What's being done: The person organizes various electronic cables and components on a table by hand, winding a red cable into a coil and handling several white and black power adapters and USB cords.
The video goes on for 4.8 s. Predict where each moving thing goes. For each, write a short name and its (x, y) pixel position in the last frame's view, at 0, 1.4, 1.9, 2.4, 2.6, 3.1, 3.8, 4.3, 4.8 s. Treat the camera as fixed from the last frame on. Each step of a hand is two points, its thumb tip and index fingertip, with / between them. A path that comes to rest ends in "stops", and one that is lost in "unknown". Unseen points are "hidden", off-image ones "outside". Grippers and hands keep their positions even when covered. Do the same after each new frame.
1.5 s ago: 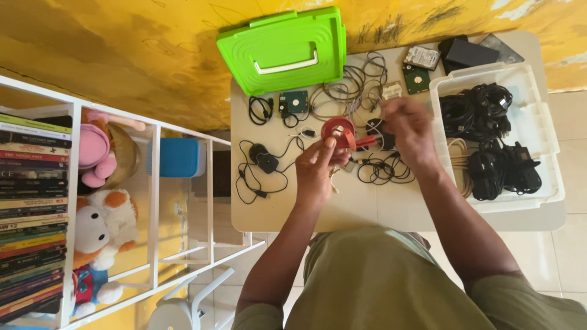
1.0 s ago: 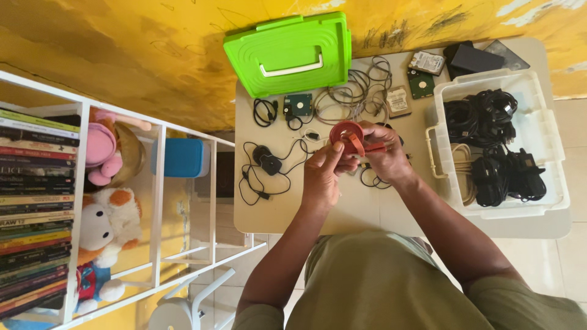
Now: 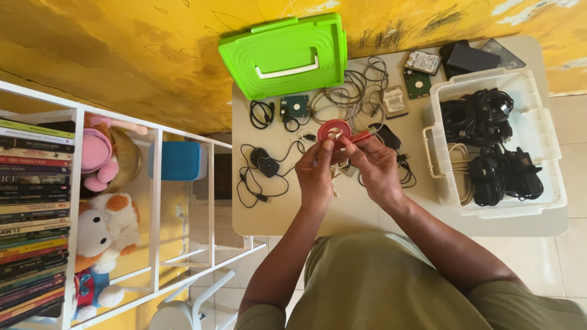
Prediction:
red flat cable: (337, 135) (336, 151) (334, 157) (325, 152) (329, 153) (330, 155) (326, 155) (328, 156) (331, 155)
left hand: (328, 143)/(336, 138) (336, 162)/(337, 159) (343, 171)/(344, 172) (336, 162)/(340, 163) (340, 163)/(344, 162) (341, 165)/(345, 162) (337, 164)/(340, 160) (339, 162)/(341, 159) (342, 161)/(341, 150)
right hand: (352, 148)/(345, 142) (344, 157)/(341, 158) (343, 161)/(340, 163) (357, 151)/(350, 153) (353, 147)/(347, 145) (347, 159)/(342, 159) (356, 153)/(352, 156) (353, 156)/(350, 154) (350, 152)/(352, 149)

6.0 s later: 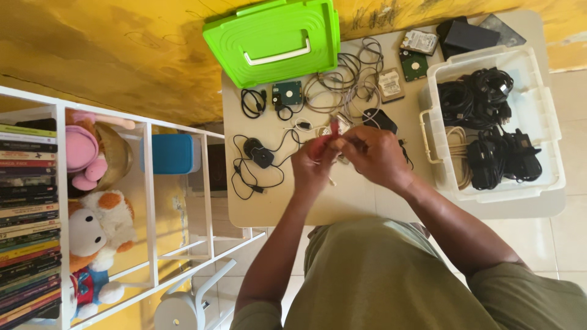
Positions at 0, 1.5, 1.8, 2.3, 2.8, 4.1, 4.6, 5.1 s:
red flat cable: (321, 145) (467, 101) (456, 97) stops
long white USB cable: (358, 112) (358, 112) (358, 112) (374, 100) (365, 91) (284, 172) (275, 165) (350, 113)
left hand: (336, 144)/(337, 139) (341, 173)/(343, 180) (337, 169)/(338, 173) (360, 129)/(363, 111) (355, 112)/(357, 110) (307, 153)/(310, 139) (286, 144)/(287, 129) (282, 146)/(285, 140)
right hand: (344, 143)/(345, 143) (478, 102)/(495, 92) (477, 99)/(497, 88) (385, 162)/(384, 158) (393, 166)/(393, 164) (374, 120)/(346, 118) (398, 102)/(381, 107) (477, 56)/(451, 72)

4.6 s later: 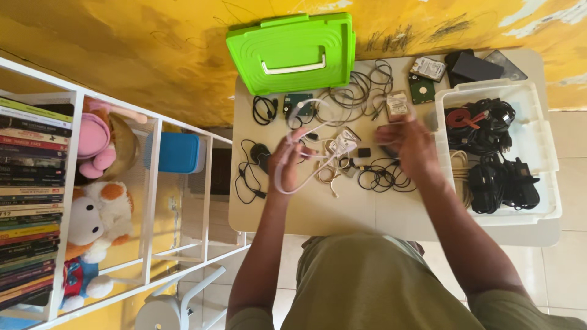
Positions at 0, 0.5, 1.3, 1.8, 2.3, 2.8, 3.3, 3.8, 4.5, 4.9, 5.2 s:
long white USB cable: (305, 154) (382, 109) (317, 120) (306, 112) (357, 145) (355, 164) (360, 150) (391, 145) (357, 162) (394, 152) (389, 140)
left hand: (298, 147)/(300, 133) (291, 150)/(295, 145) (306, 123)/(310, 120) (289, 116)/(288, 109) (344, 159)/(344, 153) (353, 172)/(354, 166) (333, 143)/(339, 136) (358, 153)/(362, 139) (352, 155)/(350, 153) (353, 151)/(358, 144) (368, 170)/(367, 163)
right hand: (409, 118)/(391, 122) (488, 80)/(463, 93) (368, 133)/(365, 143) (394, 135)/(389, 146) (405, 105)/(391, 120) (370, 150)/(365, 153) (374, 154)/(374, 161) (408, 117)/(397, 131) (366, 161)/(351, 166) (408, 138)/(394, 150) (400, 123)/(391, 124)

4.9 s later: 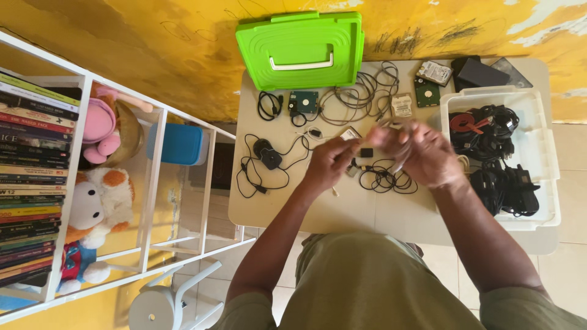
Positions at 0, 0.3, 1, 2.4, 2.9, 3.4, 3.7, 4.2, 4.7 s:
long white USB cable: (398, 149) (394, 138) (389, 145) (398, 121) (385, 128) (358, 148) (357, 152) (363, 147) (359, 145)
left hand: (357, 148)/(362, 142) (371, 168)/(371, 161) (354, 134)/(359, 131) (356, 146)/(364, 141) (356, 168)/(361, 161) (348, 138)/(353, 141) (354, 142)/(355, 133) (357, 152)/(352, 127) (351, 146)/(351, 135)
right hand: (413, 136)/(398, 147) (405, 121)/(397, 122) (399, 135)/(381, 143) (427, 111)/(401, 128) (371, 141)/(371, 134) (361, 159)/(354, 158) (366, 157)/(358, 166) (383, 137)/(368, 158) (378, 132)/(364, 155)

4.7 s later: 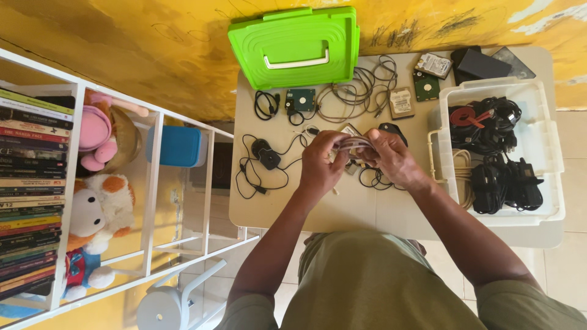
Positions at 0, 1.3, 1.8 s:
long white USB cable: (356, 146) (347, 145) (353, 130)
left hand: (347, 148)/(347, 137) (352, 148)/(350, 131) (328, 135)/(333, 124)
right hand: (374, 133)/(361, 156) (363, 126)/(355, 140) (361, 127)/(360, 126)

